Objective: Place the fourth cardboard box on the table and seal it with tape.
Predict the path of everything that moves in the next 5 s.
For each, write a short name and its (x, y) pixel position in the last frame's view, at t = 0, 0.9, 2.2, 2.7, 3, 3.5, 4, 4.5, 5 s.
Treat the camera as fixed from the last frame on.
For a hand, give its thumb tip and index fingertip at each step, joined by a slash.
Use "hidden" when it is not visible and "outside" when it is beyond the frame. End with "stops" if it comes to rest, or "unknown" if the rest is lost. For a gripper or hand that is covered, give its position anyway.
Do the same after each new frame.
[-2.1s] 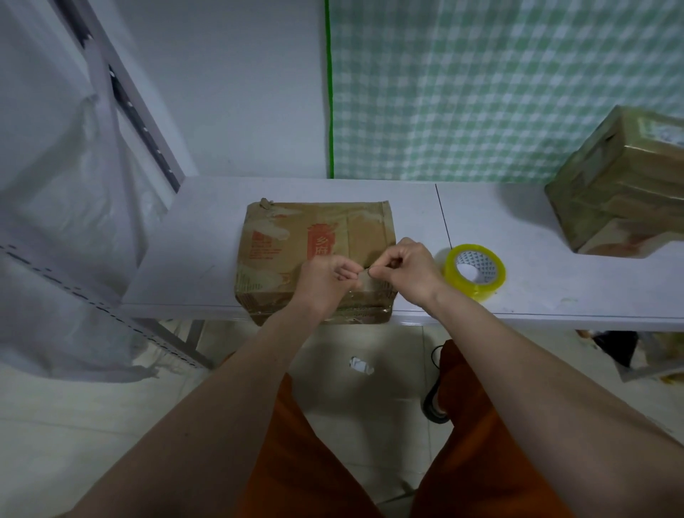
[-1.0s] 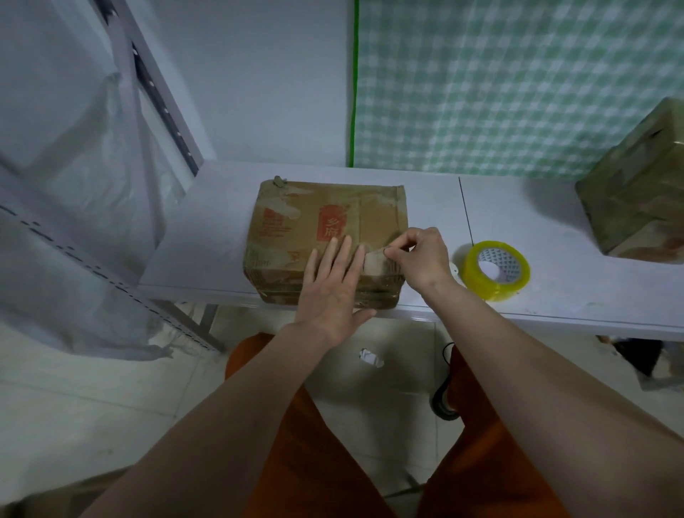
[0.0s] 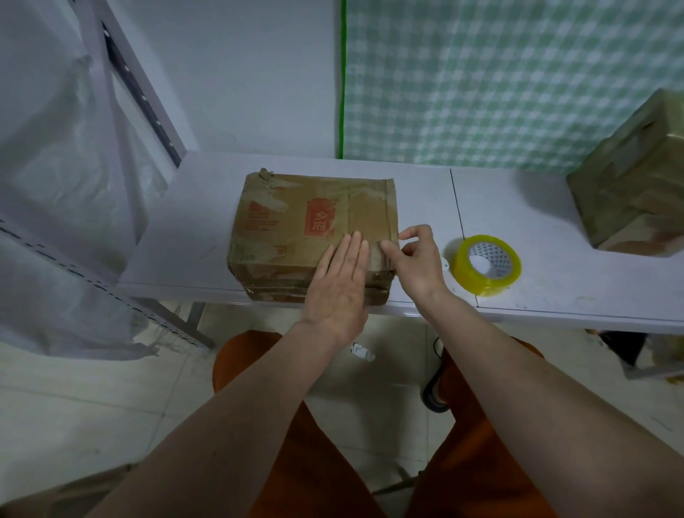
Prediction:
yellow roll of packing tape: (486, 265) (486, 265) (494, 262) (486, 256) (486, 267) (445, 271) (442, 273) (440, 269) (461, 266)
left hand: (367, 294)/(361, 234) (360, 288)/(362, 234) (417, 314)/(436, 273) (406, 328)/(416, 287) (464, 299)/(440, 266) (440, 255)/(440, 252) (441, 300)/(435, 256) (422, 250)/(429, 246) (476, 284)/(480, 240)
right hand: (382, 240)/(400, 236) (387, 260)/(403, 252) (487, 292)/(488, 280) (477, 270)/(482, 270) (491, 243)/(482, 256) (456, 248)/(440, 258) (443, 254)/(432, 257) (443, 292)/(421, 247) (503, 220)/(459, 244)

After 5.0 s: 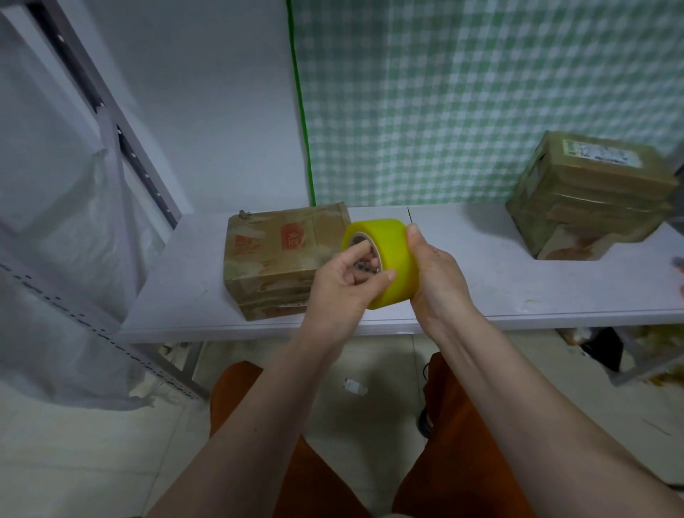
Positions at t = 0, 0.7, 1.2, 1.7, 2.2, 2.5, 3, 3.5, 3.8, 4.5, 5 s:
yellow roll of packing tape: (379, 262) (378, 261) (372, 269) (366, 270) (357, 276) (355, 281) (362, 307) (373, 320) (368, 316) (371, 317) (349, 305)
left hand: (393, 274)/(390, 241) (366, 264)/(369, 237) (359, 266)/(366, 243) (352, 265)/(365, 243) (340, 261)/(361, 245) (341, 266)/(364, 251) (345, 272)/(369, 269) (354, 286)/(376, 278) (343, 285)/(363, 279) (378, 313)/(363, 279) (328, 268)/(328, 264)
right hand: (408, 228)/(382, 249) (392, 240)/(377, 250) (388, 260)/(375, 271) (390, 260)/(393, 271) (388, 252)/(387, 265) (378, 272)/(377, 257) (388, 264)/(387, 270) (410, 258)/(403, 264) (412, 264)/(403, 269) (364, 285)/(365, 288) (355, 296)/(387, 254)

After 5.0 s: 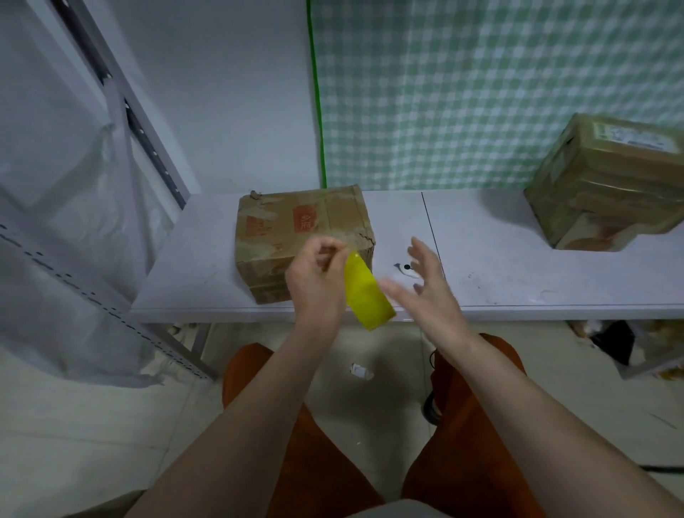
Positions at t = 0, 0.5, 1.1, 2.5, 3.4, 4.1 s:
yellow roll of packing tape: (367, 290) (395, 254) (419, 253) (423, 244) (417, 224) (405, 232)
left hand: (346, 251)/(346, 248) (330, 245)/(325, 246) (332, 260)/(352, 297) (309, 249)/(309, 256) (310, 226)/(309, 236) (338, 238)/(326, 213)
right hand: (374, 281)/(407, 239) (398, 262)/(411, 241) (415, 272)/(423, 243) (434, 262)/(435, 235) (442, 234)/(437, 212) (430, 240)/(424, 222)

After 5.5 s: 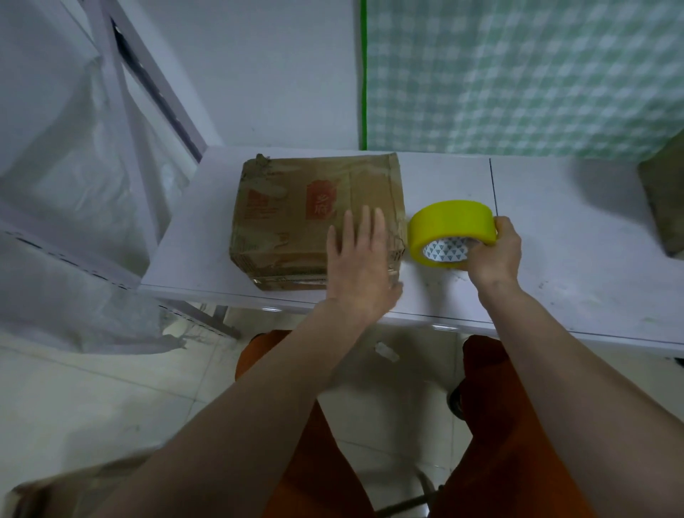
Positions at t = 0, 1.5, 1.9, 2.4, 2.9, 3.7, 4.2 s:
brown cardboard box with red print: (318, 221) (375, 218) (389, 208) (384, 206) (388, 204) (393, 197) (388, 196)
yellow roll of packing tape: (452, 233) (392, 145) (452, 138) (445, 141) (497, 121) (530, 137) (512, 170)
left hand: (404, 278)/(381, 203) (394, 225)/(353, 159) (388, 227)/(344, 154) (402, 218)/(347, 135) (420, 216)/(358, 132) (429, 215)/(382, 134) (432, 218)/(401, 144)
right hand: (480, 244)/(475, 228) (408, 141)/(413, 159) (474, 138)/(471, 141) (472, 138)/(466, 130) (477, 145)/(488, 147) (539, 141)/(546, 127) (481, 188)/(476, 197)

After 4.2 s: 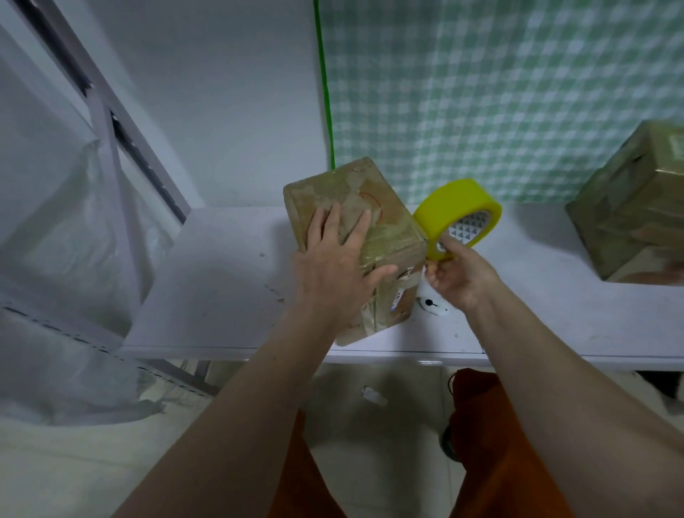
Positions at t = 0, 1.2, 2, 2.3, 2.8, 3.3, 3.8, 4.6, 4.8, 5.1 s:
brown cardboard box with red print: (358, 246) (338, 265) (331, 265) (335, 263) (335, 258) (340, 256) (339, 254) (345, 254) stops
yellow roll of packing tape: (456, 218) (320, 263) (380, 243) (398, 239) (387, 242) (422, 227) (415, 228) (427, 217) (465, 219) (459, 239)
left hand: (395, 262)/(365, 203) (304, 315)/(278, 280) (329, 302)/(290, 257) (333, 302)/(292, 257) (354, 288)/(322, 250) (355, 287)/(322, 249) (373, 278)/(352, 241) (393, 273)/(381, 235) (393, 271)/(378, 234) (392, 276)/(364, 230)
right hand: (434, 234)/(432, 241) (335, 262)/(329, 262) (398, 244)/(399, 237) (399, 245)/(404, 241) (388, 246)/(401, 245) (417, 237)/(425, 236) (415, 238)/(420, 235) (443, 215)/(441, 234) (483, 217)/(480, 226) (457, 251)/(455, 255)

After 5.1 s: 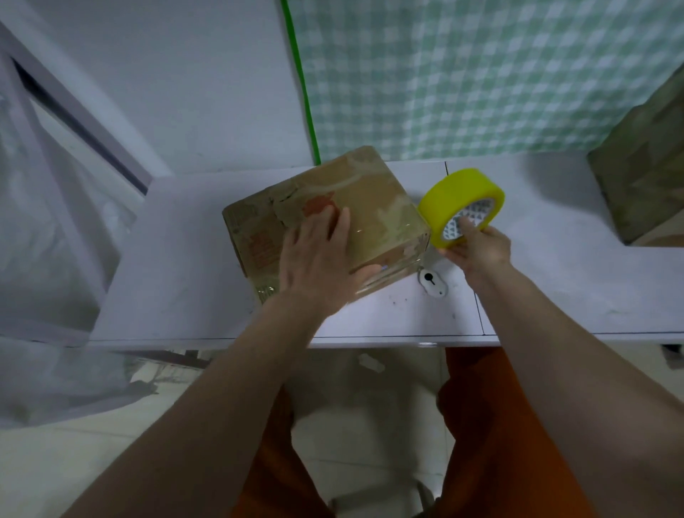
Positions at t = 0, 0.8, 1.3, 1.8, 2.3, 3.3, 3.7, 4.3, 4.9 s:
brown cardboard box with red print: (324, 230) (282, 224) (294, 260) (298, 262) (300, 259) (306, 252) (306, 248) (311, 241) (261, 254)
yellow roll of packing tape: (461, 207) (399, 140) (342, 178) (351, 189) (371, 172) (381, 157) (434, 157) (413, 155) (399, 195)
left hand: (379, 260)/(344, 204) (316, 264)/(272, 197) (302, 282)/(259, 220) (324, 269)/(281, 201) (312, 271)/(272, 204) (358, 287)/(307, 199) (363, 285)/(342, 199) (387, 291)/(353, 189) (335, 281)/(272, 195)
right hand: (457, 221)/(455, 226) (385, 171)/(385, 180) (369, 165)/(369, 192) (358, 196)/(373, 192) (408, 161)/(405, 163) (429, 149)/(427, 155) (459, 148)/(457, 156) (434, 156)/(431, 166) (375, 221)/(376, 225)

